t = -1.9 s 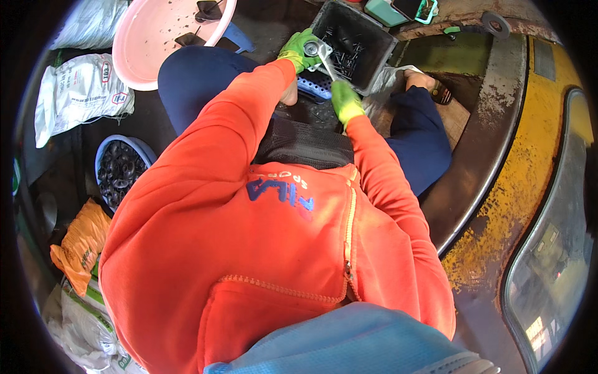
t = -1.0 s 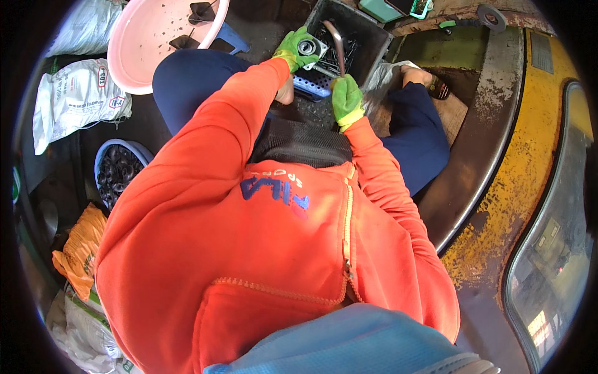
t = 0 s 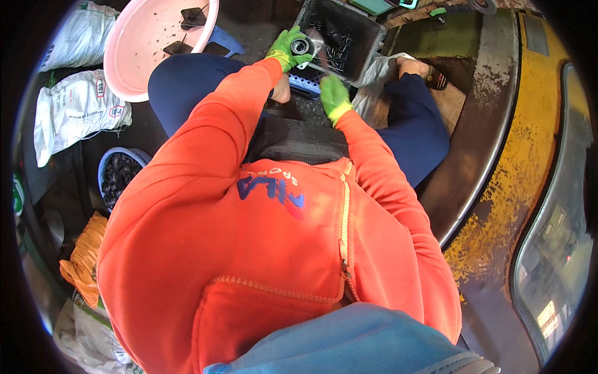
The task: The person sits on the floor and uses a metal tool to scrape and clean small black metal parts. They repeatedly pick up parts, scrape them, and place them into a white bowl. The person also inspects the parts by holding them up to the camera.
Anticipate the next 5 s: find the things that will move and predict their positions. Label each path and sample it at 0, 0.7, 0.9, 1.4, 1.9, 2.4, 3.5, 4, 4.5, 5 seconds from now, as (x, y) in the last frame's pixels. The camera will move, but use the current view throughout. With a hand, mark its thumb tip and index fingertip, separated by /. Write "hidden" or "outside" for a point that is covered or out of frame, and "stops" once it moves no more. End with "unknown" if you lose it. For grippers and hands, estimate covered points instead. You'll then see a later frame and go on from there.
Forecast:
bent metal rod tool: (321, 52) (310, 67) (314, 59) (383, 64) (399, 61) (398, 59) (327, 46) (313, 56) (335, 48) (314, 56)
black flanged part: (302, 48) (302, 48) (302, 49) outside hidden hidden hidden hidden hidden hidden
black flanged part: hidden hidden hidden hidden (353, 19) (346, 26) (301, 42) stops
left hand: (308, 60)/(306, 35) (307, 60)/(304, 36) (306, 61)/(304, 37) outside outside (331, 39)/(331, 36) (308, 54)/(304, 33) stops
right hand: (324, 79)/(321, 80) (319, 82)/(319, 90) (322, 80)/(320, 89) (378, 92)/(369, 102) (386, 88)/(384, 104) (387, 85)/(383, 103) (322, 76)/(324, 79) (323, 75)/(320, 83) (322, 78)/(319, 85) (321, 77)/(320, 93)

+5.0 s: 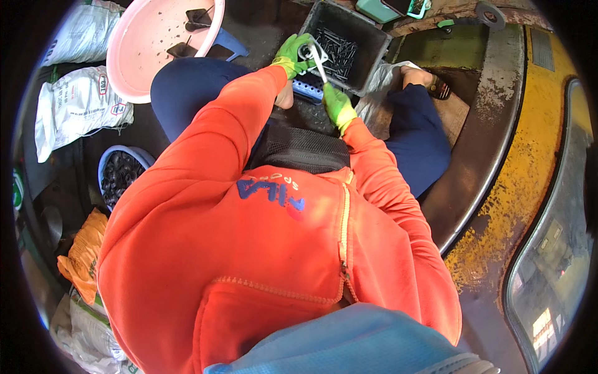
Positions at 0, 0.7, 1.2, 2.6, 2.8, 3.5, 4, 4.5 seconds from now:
bent metal rod tool: (319, 64) (318, 68) (321, 65) (329, 56) (319, 65) (330, 55) (321, 63) (386, 71)
left hand: (312, 65)/(310, 40) (314, 63)/(310, 41) (312, 63)/(310, 39) (313, 66)/(310, 40) (312, 66)/(310, 41) (313, 66)/(311, 42) (311, 65)/(311, 42) outside
right hand: (325, 85)/(324, 101) (324, 86)/(320, 101) (331, 86)/(330, 92) (327, 83)/(323, 87) (325, 85)/(320, 92) (333, 82)/(328, 85) (331, 80)/(330, 88) (382, 101)/(372, 114)

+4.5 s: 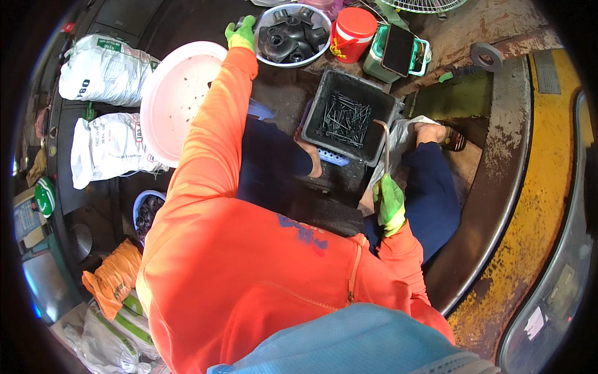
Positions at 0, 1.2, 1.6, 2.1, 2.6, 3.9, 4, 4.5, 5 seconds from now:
bent metal rod tool: (387, 148) (479, 88) (454, 73) hidden hidden (459, 77) stops
white plastic bowl: (292, 36) (282, 34) (271, 17) (313, 88) (359, 104) (355, 125) stops
yellow sliding machine door with window: (542, 234) (542, 234) (542, 234) (542, 234) (542, 234) (584, 195) hidden hidden hidden
left hand: (255, 21)/(238, 25) (259, 57)/(258, 54) (248, 43)/(251, 41) (282, 117)/(279, 108) (322, 128)/(321, 121) (301, 124)/(309, 123) (294, 115)/(304, 113) (283, 101)/(273, 83) (369, 117)/(363, 89)
right hand: (386, 176)/(377, 190) (461, 102)/(448, 101) (430, 78)/(436, 73) (466, 138)/(463, 122) outside unknown

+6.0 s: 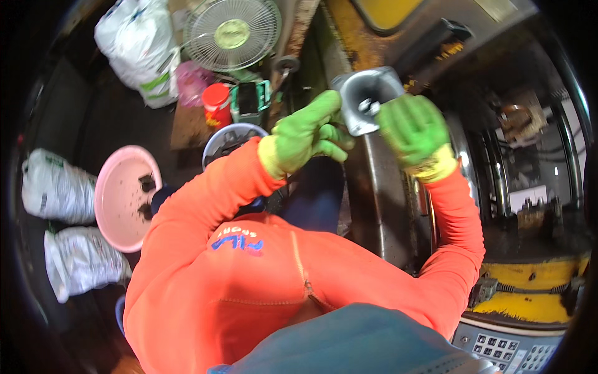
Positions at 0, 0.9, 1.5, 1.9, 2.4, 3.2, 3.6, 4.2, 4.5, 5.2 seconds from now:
black flanged part with stem: (368, 99) (138, 221) (133, 215) stops
yellow sliding machine door with window: (411, 33) (392, 9) (376, 21) (450, 70) (479, 90) (490, 104) stops
left hand: (327, 106)/(342, 111) (136, 217)/(138, 217) (231, 184)/(236, 186) (236, 194)/(237, 202) (230, 195)/(232, 202) (222, 192)/(224, 197) stops
right hand: (406, 120)/(400, 104) (395, 49)/(404, 48) (396, 142)/(419, 147) (492, 144)/(519, 166) (505, 186)/(530, 206) (498, 182)/(526, 189) stops

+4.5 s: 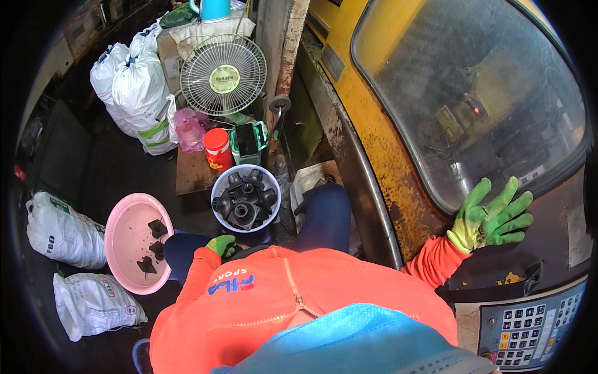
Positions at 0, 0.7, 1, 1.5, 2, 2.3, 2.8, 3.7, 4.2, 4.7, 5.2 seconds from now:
black flanged part: (243, 213) (243, 213) (243, 213) (243, 213) (243, 213) (243, 213) (243, 213) (264, 196) (270, 200) (265, 196) (267, 210)
small green-handled knife: hidden hidden hidden hidden hidden (294, 145) (273, 197) hidden hidden hidden hidden
left hand: (232, 237)/(234, 243) (233, 238)/(234, 244) (233, 236)/(235, 243) (238, 242)/(240, 241) (236, 245)/(237, 240) (229, 230)/(232, 237) (225, 208)/(219, 193) (271, 202)/(262, 181) (279, 203)/(264, 184) (273, 202)/(266, 183) (271, 218)/(274, 199)
right hand: (491, 181)/(515, 178) (490, 179)/(513, 179) (491, 178)/(514, 180) (366, 136)/(366, 129) (280, 122)/(288, 115) (288, 127)/(293, 123) (274, 205)/(270, 199) (270, 211)/(266, 194) (256, 206)/(253, 189) (256, 219)/(250, 195) (262, 221)/(252, 209)

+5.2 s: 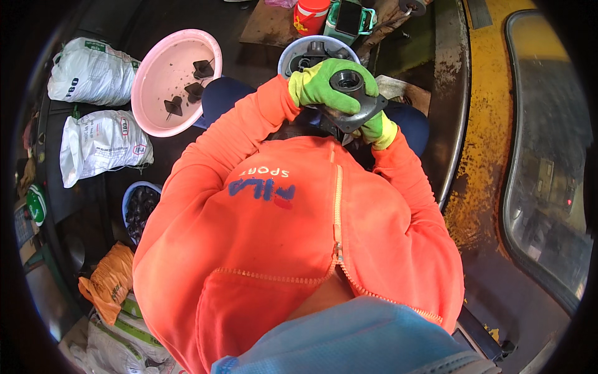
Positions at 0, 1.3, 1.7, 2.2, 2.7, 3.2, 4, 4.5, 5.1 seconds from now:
black flanged part: (352, 96) (350, 107) (365, 76) (355, 83) (349, 110) (366, 83) (352, 115) (366, 83) (353, 111)
left hand: (357, 107)/(371, 91) (342, 127)/(367, 111) (355, 96)/(376, 60) (366, 100)/(371, 70) (342, 125)/(372, 110) (376, 98)/(377, 68) (338, 133)/(380, 118) (376, 100)/(380, 69) (351, 137)/(373, 115)
right hand: (341, 104)/(335, 85) (336, 114)/(331, 86) (337, 81)/(345, 59) (332, 95)/(341, 66) (327, 120)/(325, 85) (345, 81)/(354, 61) (338, 119)/(340, 77) (339, 88)/(342, 62) (337, 132)/(332, 94)

